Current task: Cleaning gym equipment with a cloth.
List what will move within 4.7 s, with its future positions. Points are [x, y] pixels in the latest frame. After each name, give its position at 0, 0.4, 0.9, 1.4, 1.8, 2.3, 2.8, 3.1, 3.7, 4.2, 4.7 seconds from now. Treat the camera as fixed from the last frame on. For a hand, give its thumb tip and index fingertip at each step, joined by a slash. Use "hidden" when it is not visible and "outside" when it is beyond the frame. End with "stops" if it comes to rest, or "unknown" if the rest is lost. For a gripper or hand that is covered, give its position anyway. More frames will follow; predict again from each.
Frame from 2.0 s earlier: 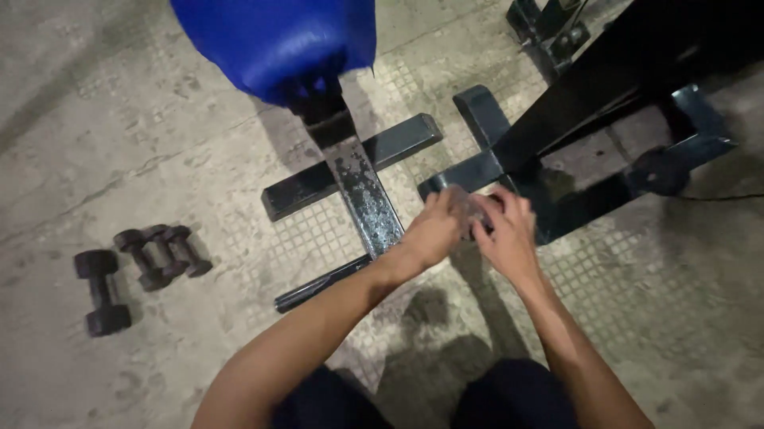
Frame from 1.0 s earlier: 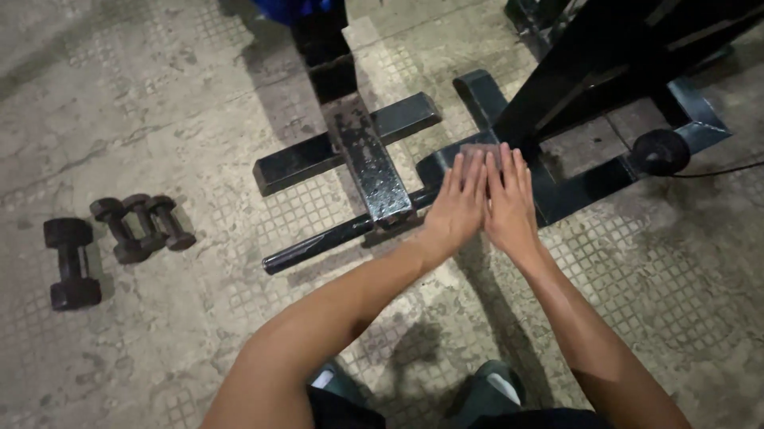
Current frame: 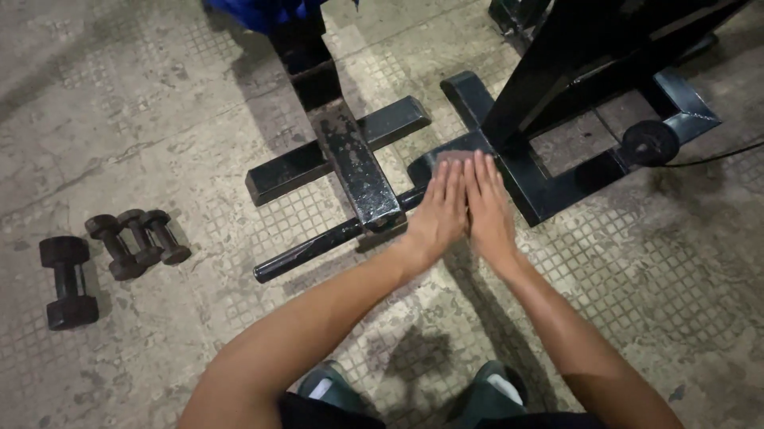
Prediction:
grey cloth with red spots: [457, 163] [446, 163] [450, 158] [429, 154] [415, 159] [431, 177] [366, 118] [285, 49] [304, 56] [306, 64] [322, 102]
left hand: [456, 204]/[460, 168] [447, 214]/[449, 177] [444, 193]/[453, 160] [412, 202]/[430, 163] [414, 210]/[429, 168] [427, 197]/[435, 172] [357, 135]/[357, 110] [287, 74]/[272, 50] [300, 82]/[295, 57] [302, 92]/[295, 65] [313, 120]/[313, 105]
right hand: [466, 198]/[470, 158] [457, 201]/[459, 163] [459, 185]/[459, 145] [438, 185]/[440, 143] [418, 203]/[426, 156] [434, 200]/[438, 160] [376, 130]/[366, 96] [306, 64]/[292, 24] [320, 70]/[313, 39] [322, 76]/[317, 48] [327, 114]/[332, 94]

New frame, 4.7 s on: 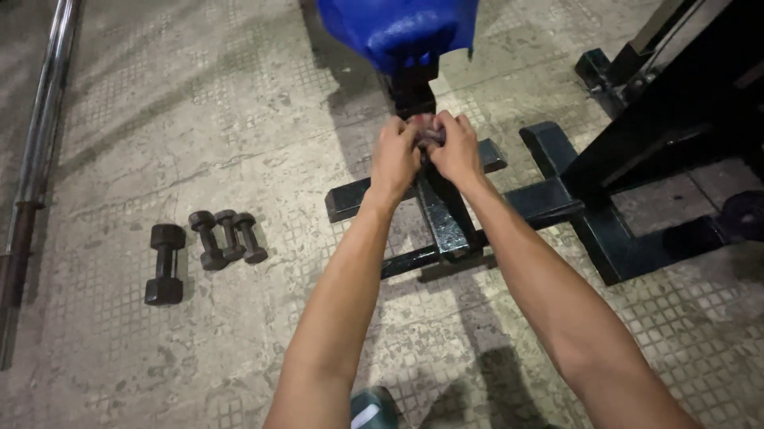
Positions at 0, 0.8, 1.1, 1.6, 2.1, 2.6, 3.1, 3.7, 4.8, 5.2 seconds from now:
grey cloth with red spots: [426, 131] [418, 107] [420, 111] [427, 128] [500, 154] [616, 130] [686, 72] [672, 118] [714, 136] [624, 187]
left hand: [414, 146]/[418, 132] [412, 131]/[408, 115] [412, 137]/[409, 124] [413, 143]/[414, 129] [490, 142]/[490, 119] [614, 93]/[585, 74] [641, 69]/[616, 54] [647, 122]/[655, 90] [684, 139]/[693, 113] [610, 179]/[615, 163]
right hand: [428, 143]/[438, 125] [429, 121]/[433, 96] [431, 125]/[438, 101] [425, 144]/[436, 117] [506, 144]/[524, 128] [629, 126]/[657, 114] [720, 84]/outside [666, 149]/[700, 150] [712, 151]/[763, 160] [621, 200]/[642, 207]

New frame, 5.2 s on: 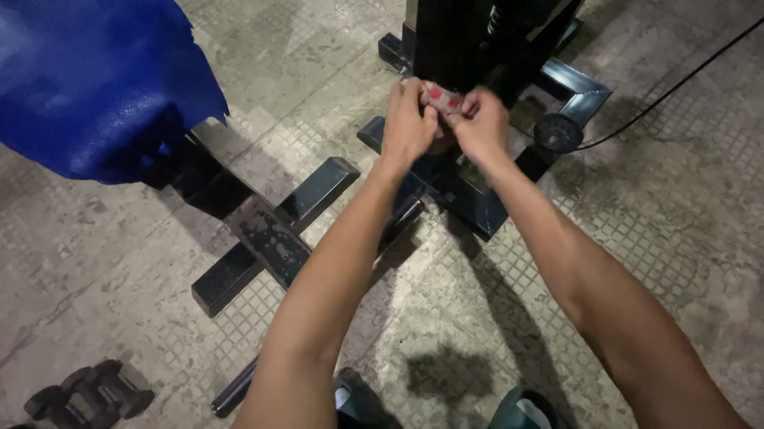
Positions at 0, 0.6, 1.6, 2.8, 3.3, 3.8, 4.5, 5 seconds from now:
grey cloth with red spots: [443, 105] [441, 123] [433, 129] [407, 183] [406, 192] [379, 194] [340, 204] [345, 238]
left hand: [428, 107]/[423, 92] [431, 125]/[422, 110] [427, 124]/[419, 110] [427, 196]/[413, 181] [408, 213]/[403, 190] [397, 225]/[378, 201] [362, 234]/[340, 213] [392, 245]/[351, 229]
right hand: [450, 116]/[466, 112] [447, 131]/[461, 126] [439, 135]/[454, 139] [424, 171]/[431, 170] [420, 193]/[423, 196] [392, 224]/[382, 203] [355, 234]/[344, 207] [361, 252]/[349, 242]

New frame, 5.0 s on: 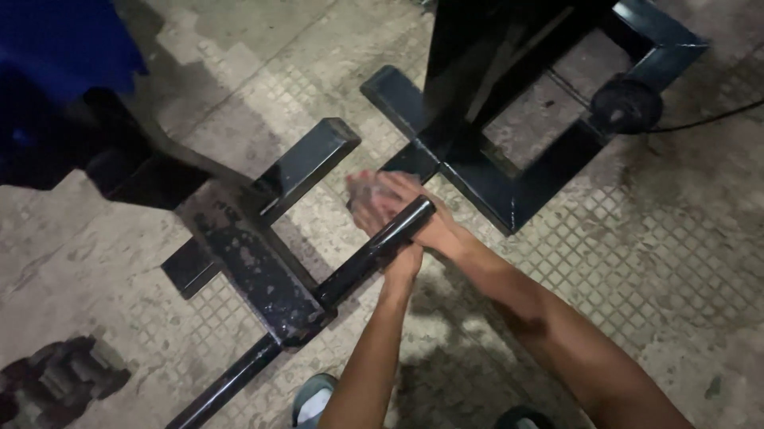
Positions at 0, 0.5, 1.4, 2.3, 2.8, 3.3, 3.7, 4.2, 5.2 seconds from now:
grey cloth with red spots: [375, 193] [377, 172] [408, 160] [458, 182] [505, 220] [487, 217] [501, 207] [498, 195] [507, 194]
left hand: [423, 210]/[382, 185] [418, 210]/[374, 178] [430, 214]/[414, 174] [450, 234]/[450, 193] [496, 279]/[517, 232] [481, 273]/[486, 232] [495, 270]/[499, 220] [482, 251]/[494, 206] [501, 253]/[508, 199]
right hand: [390, 211]/[380, 198] [391, 200]/[378, 173] [421, 193]/[417, 160] [456, 222]/[460, 187] [501, 243]/[521, 223] [487, 259]/[498, 223] [498, 241]/[511, 208] [489, 222]/[507, 199] [505, 218]/[512, 194]

